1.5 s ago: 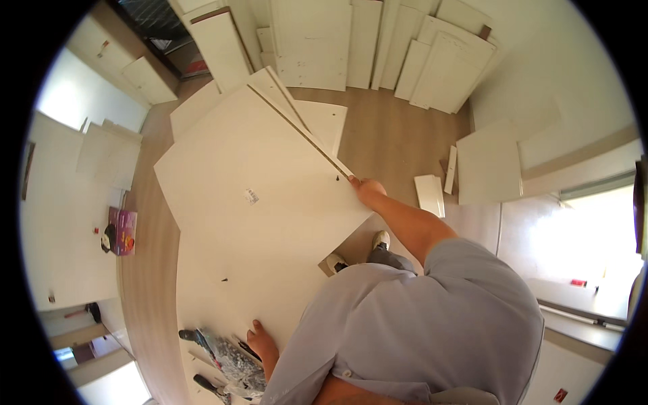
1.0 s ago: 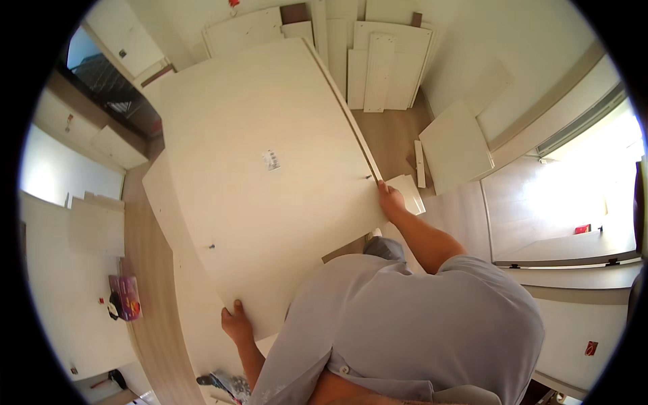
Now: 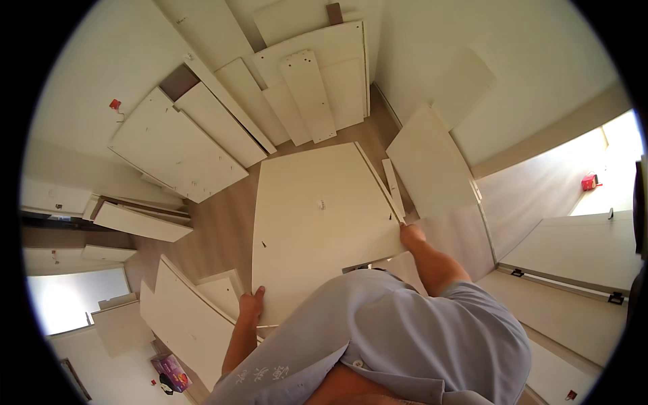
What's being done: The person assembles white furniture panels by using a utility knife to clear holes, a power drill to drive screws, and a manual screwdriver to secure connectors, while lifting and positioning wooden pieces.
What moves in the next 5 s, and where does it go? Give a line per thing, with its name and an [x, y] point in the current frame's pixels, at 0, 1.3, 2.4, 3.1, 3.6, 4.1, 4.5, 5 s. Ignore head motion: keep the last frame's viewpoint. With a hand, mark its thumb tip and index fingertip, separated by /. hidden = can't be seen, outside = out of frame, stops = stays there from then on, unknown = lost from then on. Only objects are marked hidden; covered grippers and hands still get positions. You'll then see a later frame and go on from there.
large white notched panel: [322, 215] [335, 122] [312, 74] [308, 85] [275, 95] [275, 95] hidden hidden
large white notched panel: [182, 319] [182, 319] [182, 319] [182, 319] [182, 319] [192, 335] stops
left hand: [261, 287]/[258, 296] [280, 190]/[274, 208] [279, 181]/[276, 185] [325, 249]/[326, 255] [297, 288]/[295, 290] [288, 352]/[296, 362] [304, 354]/[318, 360] [300, 339]/[316, 345]
right hand: [402, 223]/[406, 232] [403, 142]/[404, 146] [374, 63]/[376, 71] [371, 50]/[374, 58] [347, 130]/[353, 132] [272, 142]/[276, 143] [210, 199]/[214, 196] [171, 260]/[173, 256]

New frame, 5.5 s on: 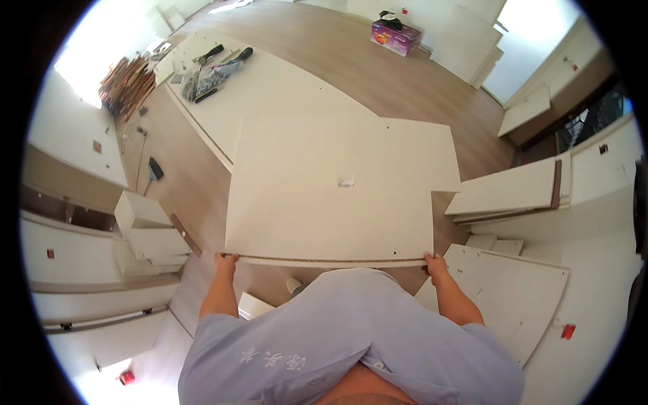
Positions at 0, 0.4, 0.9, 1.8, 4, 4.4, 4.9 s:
large white notched panel: [339, 187] [321, 215] [296, 233] [313, 97] [321, 177] [317, 171] [309, 166]
left hand: [237, 255]/[226, 253] [220, 252]/[219, 253] [177, 227]/[182, 228] [154, 43]/[163, 47] [235, 156]/[228, 159] [219, 169]/[211, 176] [210, 163]/[204, 166]
right hand: [425, 252]/[425, 257] [412, 284]/[414, 282] [415, 305]/[422, 297] [519, 132]/[516, 136] [459, 251]/[452, 264] [446, 249]/[440, 261] [404, 246]/[409, 252]

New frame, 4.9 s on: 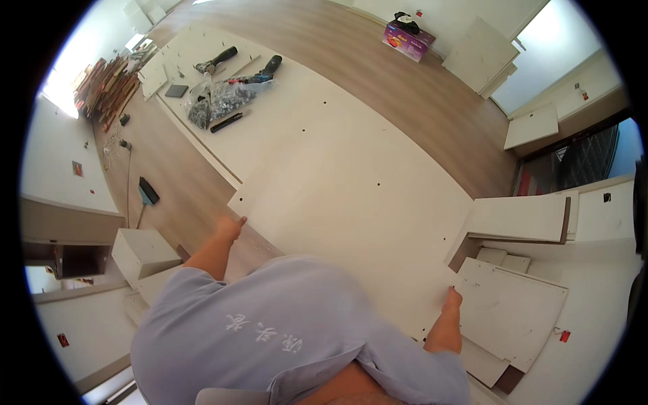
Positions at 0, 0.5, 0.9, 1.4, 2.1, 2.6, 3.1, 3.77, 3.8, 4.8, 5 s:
large white notched panel: [359, 215] [335, 186] [331, 177] stops
blue power drill with red bit: [264, 74] [264, 74] [264, 74] [260, 78] [257, 90] [287, 191] [280, 205] [294, 164] [295, 162] [310, 132] [313, 111]
small metal connector screw: hidden hidden hidden hidden hidden hidden hidden [273, 133] [274, 134] [284, 116] [286, 105]
left hand: [236, 215]/[227, 217] [230, 201]/[227, 202] [233, 143]/[229, 143] [244, 88]/[245, 84] [238, 94]/[238, 89] [268, 84]/[269, 85] [259, 96]/[260, 96] [264, 124]/[268, 128] [264, 126]/[269, 130] [272, 134]/[277, 135] [261, 150]/[264, 154]
right hand: [447, 283]/[448, 285] [404, 253]/[425, 245] [403, 252]/[422, 246] [322, 241]/[345, 236] [299, 155]/[318, 130] [261, 192]/[276, 187] [259, 208]/[275, 209] [271, 175]/[285, 163] [271, 174]/[285, 162] [290, 138]/[295, 141] [295, 120]/[304, 122]

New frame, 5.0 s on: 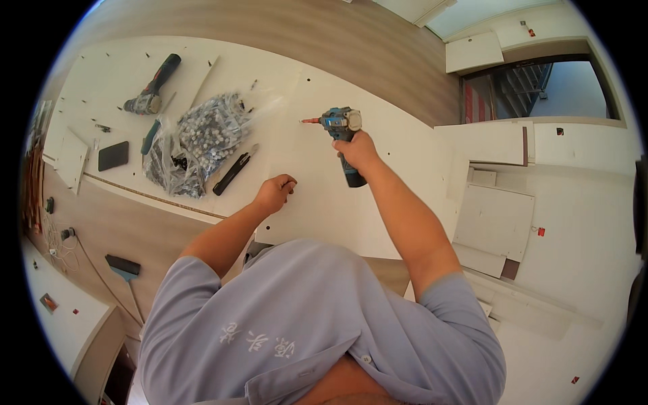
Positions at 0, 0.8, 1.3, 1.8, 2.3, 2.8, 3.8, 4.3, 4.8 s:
blue power drill with red bit: [342, 125] [311, 112] [310, 99] [313, 99] [392, 196] [415, 184] [407, 146] [416, 199] [403, 252]
small metal connector screw: hidden hidden hidden hidden [309, 184] [384, 170] [390, 154] stops
left hand: [292, 183]/[295, 184] [297, 188]/[296, 187] [294, 201]/[296, 195] [290, 204]/[293, 197] [301, 187]/[306, 185] [350, 195]/[344, 179] [323, 209]/[321, 186] [270, 137]/[270, 133] [244, 120]/[239, 117]
right hand: [335, 145]/[340, 142] [331, 126]/[331, 121] [325, 120]/[326, 116] [326, 122]/[327, 117] [391, 218]/[383, 207] [406, 199]/[404, 194] [413, 166]/[413, 162] [409, 214]/[406, 207] [391, 265]/[392, 255]

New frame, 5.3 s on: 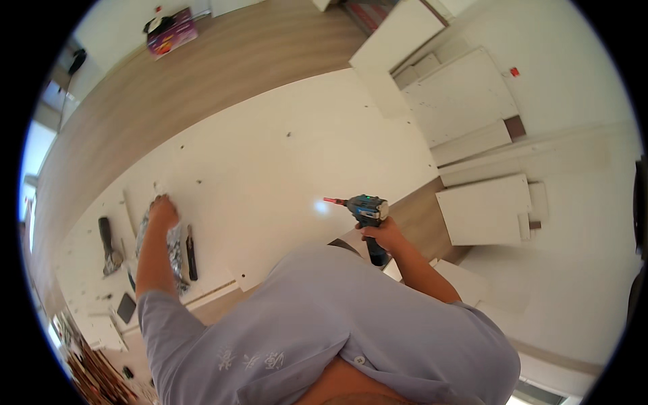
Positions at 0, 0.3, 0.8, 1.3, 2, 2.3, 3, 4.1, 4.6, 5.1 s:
blue power drill with red bit: [369, 211] [371, 214] [370, 217] [362, 186] [395, 154] [393, 136] [383, 89] [333, 196] [325, 197] [325, 197]
small metal connector screw: hidden hidden hidden [178, 195] [338, 170] [351, 147] [365, 107] stops
left hand: [170, 212]/[168, 208] [162, 216]/[160, 213] [165, 216]/[165, 213] [174, 200]/[172, 195] [330, 169]/[335, 170] [338, 161]/[339, 172] [293, 198]/[300, 208] [289, 230]/[293, 235] [270, 228]/[271, 238] [364, 215]/[355, 221]
right hand: [363, 231]/[360, 220] [362, 232]/[360, 222] [362, 237]/[361, 226] [362, 210]/[354, 197] [401, 173]/[388, 164] [396, 153]/[392, 151] [391, 104]/[392, 103] [349, 195]/[335, 183] [384, 229]/[383, 221] [409, 290]/[406, 287]

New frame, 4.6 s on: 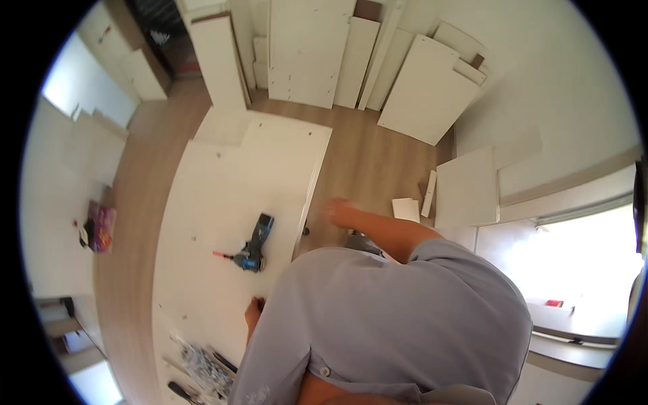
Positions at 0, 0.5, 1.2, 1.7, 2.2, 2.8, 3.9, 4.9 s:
large white notched panel: [425, 91] [425, 91] [425, 91] [425, 91] [432, 91] [434, 105] [445, 114] [432, 97]
narrow white board with drilled holes: hidden hidden hidden hidden hidden [445, 74] [443, 89] [415, 41]
left hand: [254, 299]/[264, 302] [300, 230]/[301, 239] [356, 101]/[352, 106] [362, 87]/[358, 92] [370, 89]/[368, 94] [427, 63]/[424, 61] [436, 94]/[435, 92] [393, 38]/[387, 36]
right hand: [332, 221]/[326, 214] [423, 230]/[420, 230] [428, 156]/[428, 158] [441, 85]/[441, 82] [442, 58]/[441, 56] [443, 80]/[441, 81] [443, 82]/[441, 83] [442, 67]/[440, 64]

